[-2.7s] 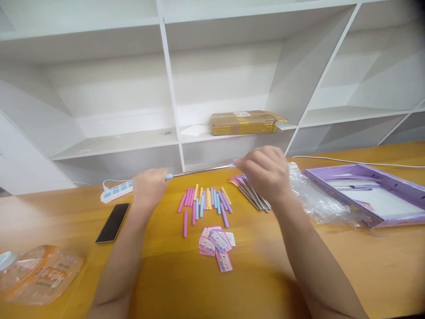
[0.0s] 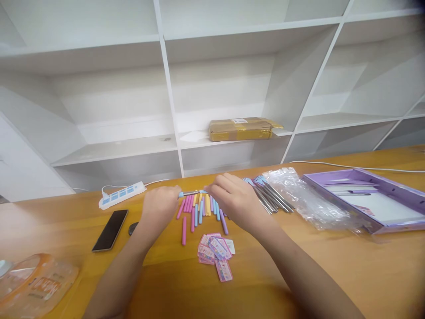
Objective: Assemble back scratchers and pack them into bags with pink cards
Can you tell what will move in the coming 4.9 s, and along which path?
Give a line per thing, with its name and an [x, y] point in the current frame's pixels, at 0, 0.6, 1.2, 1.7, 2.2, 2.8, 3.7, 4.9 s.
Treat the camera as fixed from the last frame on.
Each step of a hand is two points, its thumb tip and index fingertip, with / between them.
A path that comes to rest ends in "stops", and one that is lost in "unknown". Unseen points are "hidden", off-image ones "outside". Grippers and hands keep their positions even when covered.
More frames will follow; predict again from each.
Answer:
blue telescopic back scratcher: [191, 192] [191, 185] [206, 165] [205, 163] [202, 164] [207, 165] [192, 192] [195, 182]
left hand: [169, 196]/[171, 203] [159, 187]/[162, 194] [118, 173]/[115, 185] [116, 177]/[113, 184] [114, 181]/[115, 182] [123, 178]/[122, 181] [178, 196]/[179, 203] [167, 188]/[173, 188]
right hand: [220, 187]/[211, 196] [222, 177]/[219, 184] [296, 151]/[296, 151] [295, 150]/[296, 150] [292, 149]/[291, 151] [292, 149]/[293, 152] [207, 189]/[208, 200] [223, 175]/[220, 182]

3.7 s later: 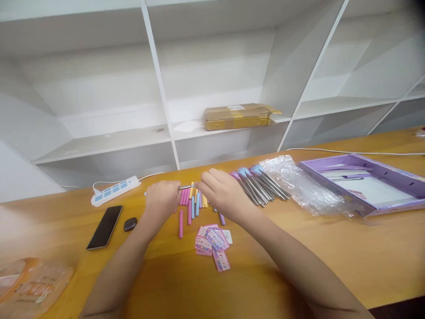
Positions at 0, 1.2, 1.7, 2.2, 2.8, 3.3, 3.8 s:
blue telescopic back scratcher: [186, 187] [189, 176] [212, 154] [210, 155] [210, 155] [211, 156] [203, 164]
left hand: [172, 191]/[173, 198] [160, 184]/[166, 183] [122, 174]/[125, 171] [126, 175]/[130, 173] [127, 176]/[130, 176] [126, 178]/[130, 178] [148, 184]/[152, 183]
right hand: [201, 183]/[203, 194] [218, 167]/[215, 175] [300, 133]/[302, 140] [295, 136]/[299, 140] [295, 138]/[299, 141] [298, 138]/[300, 143] [259, 148]/[255, 151]

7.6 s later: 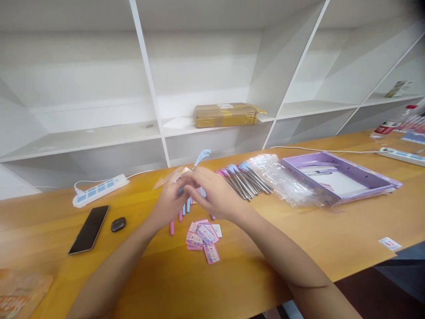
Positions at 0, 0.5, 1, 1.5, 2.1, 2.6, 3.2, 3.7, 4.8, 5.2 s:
blue telescopic back scratcher: [191, 172] [195, 171] [247, 162] [209, 187] [213, 187] [207, 188] [177, 177] [177, 183] [165, 177] [163, 173]
clear plastic bag: [179, 177] [190, 181] [148, 164] [146, 168] [152, 169] [164, 173] [139, 164] [143, 163] [116, 165] [133, 167]
left hand: [193, 184]/[192, 192] [197, 188]/[194, 198] [147, 162]/[147, 170] [145, 164]/[146, 170] [153, 168]/[156, 174] [176, 181]/[177, 179] [143, 167]/[142, 167] [143, 163]/[142, 166] [174, 175]/[172, 175] [165, 169]/[165, 170]
right hand: [187, 186]/[184, 184] [194, 167]/[194, 174] [247, 168]/[232, 172] [206, 187]/[215, 201] [207, 187]/[200, 180] [201, 188]/[193, 166] [217, 180]/[226, 191] [208, 207]/[209, 206] [202, 185]/[213, 196] [209, 182]/[203, 186]

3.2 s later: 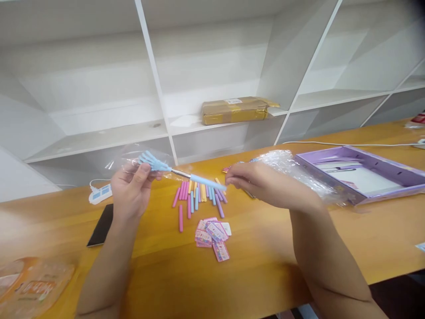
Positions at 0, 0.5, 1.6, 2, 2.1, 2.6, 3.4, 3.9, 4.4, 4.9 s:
blue telescopic back scratcher: [185, 175] [185, 181] [173, 175] [170, 171] [172, 173] [170, 176] [160, 168] [165, 168] [175, 168] [174, 170]
clear plastic bag: [147, 162] [151, 161] [126, 164] [142, 166] [152, 166] [161, 170] [157, 164] [163, 164] [168, 164] [163, 159]
left hand: [151, 165]/[151, 165] [151, 161]/[150, 164] [181, 173]/[180, 173] [173, 167]/[173, 168] [175, 169]/[176, 170] [197, 185]/[198, 187] [192, 184]/[192, 188] [198, 186]/[196, 192] [201, 189]/[206, 200] [204, 195]/[201, 191]
right hand: [225, 178]/[235, 189] [217, 205]/[217, 204] [210, 182]/[221, 193] [217, 179]/[211, 184] [215, 183]/[214, 188] [210, 196]/[211, 171] [214, 196]/[209, 175] [219, 191]/[212, 201] [203, 193]/[202, 187] [204, 184]/[207, 179]

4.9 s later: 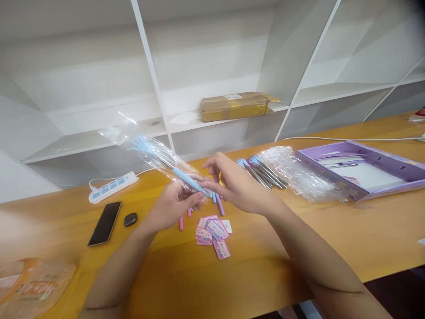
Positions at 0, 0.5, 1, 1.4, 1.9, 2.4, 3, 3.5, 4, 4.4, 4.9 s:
blue telescopic back scratcher: [173, 168] [186, 215] [193, 225] [186, 246] [196, 262] [203, 300] [205, 305] [207, 308] [204, 308] [205, 310] [208, 308]
clear plastic bag: [161, 158] [182, 209] [189, 217] [184, 240] [195, 260] [203, 288] [207, 294] [207, 295] [204, 295] [206, 297] [208, 294]
left hand: [204, 193]/[201, 190] [196, 236]/[197, 228] [201, 251]/[201, 249] [171, 213]/[171, 216] [181, 220]/[179, 213] [193, 228]/[198, 240] [198, 235]/[197, 228] [198, 235]/[199, 230] [199, 244]/[197, 226] [200, 248]/[197, 226] [199, 249]/[203, 224]
right hand: [203, 183]/[207, 177] [201, 232]/[209, 241] [205, 250]/[208, 259] [199, 283]/[205, 280] [213, 232]/[218, 221] [215, 214]/[216, 218] [216, 212]/[218, 218] [211, 232]/[207, 222] [211, 239]/[213, 239] [207, 236]/[208, 236] [210, 219]/[211, 221]

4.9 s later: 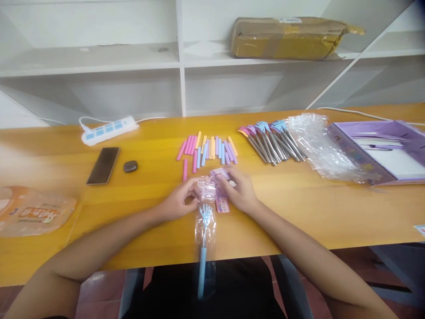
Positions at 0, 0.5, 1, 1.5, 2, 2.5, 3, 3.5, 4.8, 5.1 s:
blue telescopic back scratcher: [203, 247] [203, 246] [203, 244] [203, 243] [204, 243] [205, 242] [203, 244] [201, 246] [204, 241] [341, 128]
clear plastic bag: [205, 237] [204, 238] [203, 236] [204, 237] [205, 236] [206, 236] [204, 237] [201, 236] [202, 228] [349, 113]
pink printed card: [218, 175] [214, 174] [211, 178] [206, 185] [205, 187] [206, 189] [202, 192] [202, 192] [200, 187] [379, 54]
left hand: [200, 202]/[207, 181] [191, 190]/[205, 177] [186, 185]/[205, 176] [185, 185]/[206, 175] [185, 185]/[206, 173] [187, 188]/[207, 174] [202, 196]/[209, 191] [205, 195]/[207, 198] [190, 190]/[198, 188] [191, 189]/[201, 188]
right hand: [219, 176]/[218, 179] [217, 176]/[217, 175] [214, 179]/[214, 172] [214, 181]/[206, 176] [213, 185]/[203, 181] [214, 180]/[212, 171] [209, 195]/[206, 195] [207, 194]/[208, 191] [201, 276]/[201, 262] [327, 145]/[324, 143]

